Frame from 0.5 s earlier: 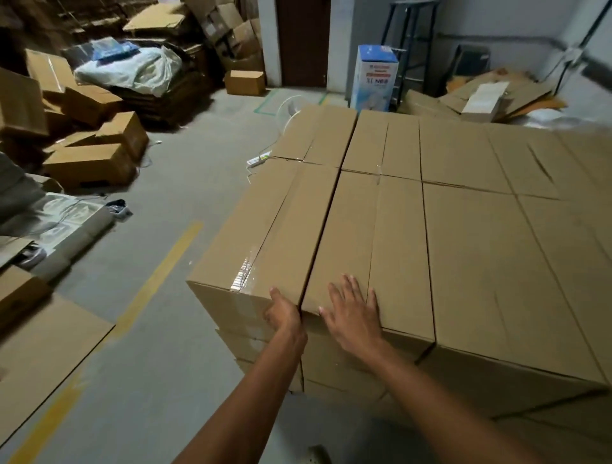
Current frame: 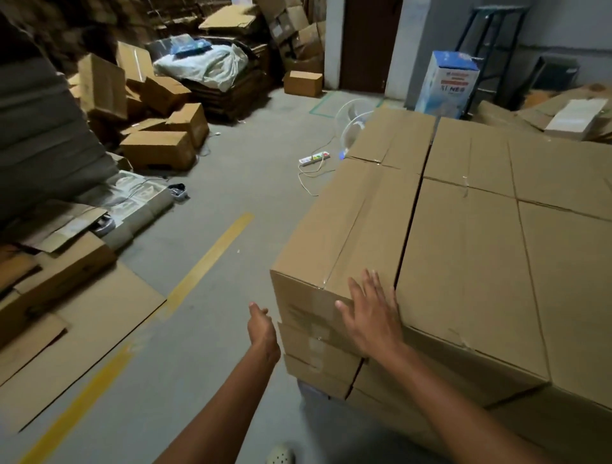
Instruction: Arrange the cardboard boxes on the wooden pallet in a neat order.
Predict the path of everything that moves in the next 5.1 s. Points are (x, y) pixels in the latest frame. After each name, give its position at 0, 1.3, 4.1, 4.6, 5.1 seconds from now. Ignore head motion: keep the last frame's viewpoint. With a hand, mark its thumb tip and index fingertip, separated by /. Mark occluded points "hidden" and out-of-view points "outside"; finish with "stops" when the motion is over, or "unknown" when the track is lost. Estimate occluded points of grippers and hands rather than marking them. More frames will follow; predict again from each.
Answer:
long taped brown cardboard box: (350, 230) (350, 230) hidden (347, 266) (364, 238)
left hand: (254, 305)/(269, 313) (287, 299)/(303, 307) unknown
right hand: (339, 295)/(350, 273) (260, 274)/(280, 253) unknown

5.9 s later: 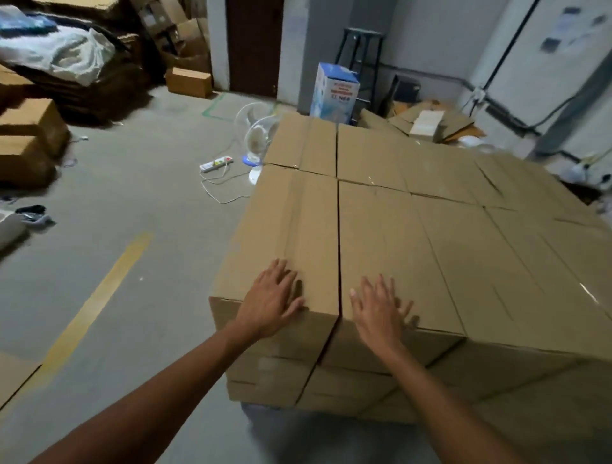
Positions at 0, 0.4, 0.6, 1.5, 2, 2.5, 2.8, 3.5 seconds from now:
left hand: (305, 296)/(295, 267) (338, 326)/(329, 280) (375, 329)/(359, 283) (507, 352)/(473, 304) outside/(602, 320) outside/(592, 337) outside outside/(582, 315)
right hand: (353, 290)/(365, 273) (376, 309)/(391, 293) (414, 320)/(423, 298) (503, 352)/(502, 324) outside outside outside outside

